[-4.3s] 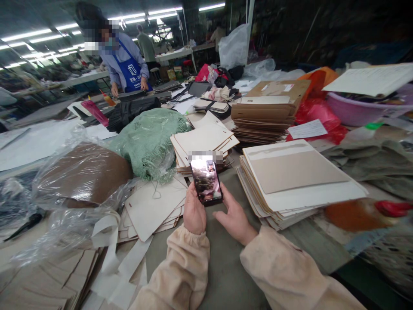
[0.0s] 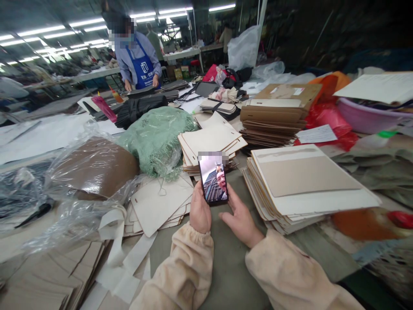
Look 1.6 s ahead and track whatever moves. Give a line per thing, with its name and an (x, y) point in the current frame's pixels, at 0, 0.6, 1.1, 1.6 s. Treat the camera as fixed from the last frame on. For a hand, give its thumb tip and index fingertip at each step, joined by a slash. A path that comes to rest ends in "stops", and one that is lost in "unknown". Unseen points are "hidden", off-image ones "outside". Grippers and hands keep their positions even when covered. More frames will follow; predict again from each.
left hand: (197, 187)/(206, 176) (197, 187)/(205, 175) (201, 181)/(205, 172) (201, 180)/(204, 171)

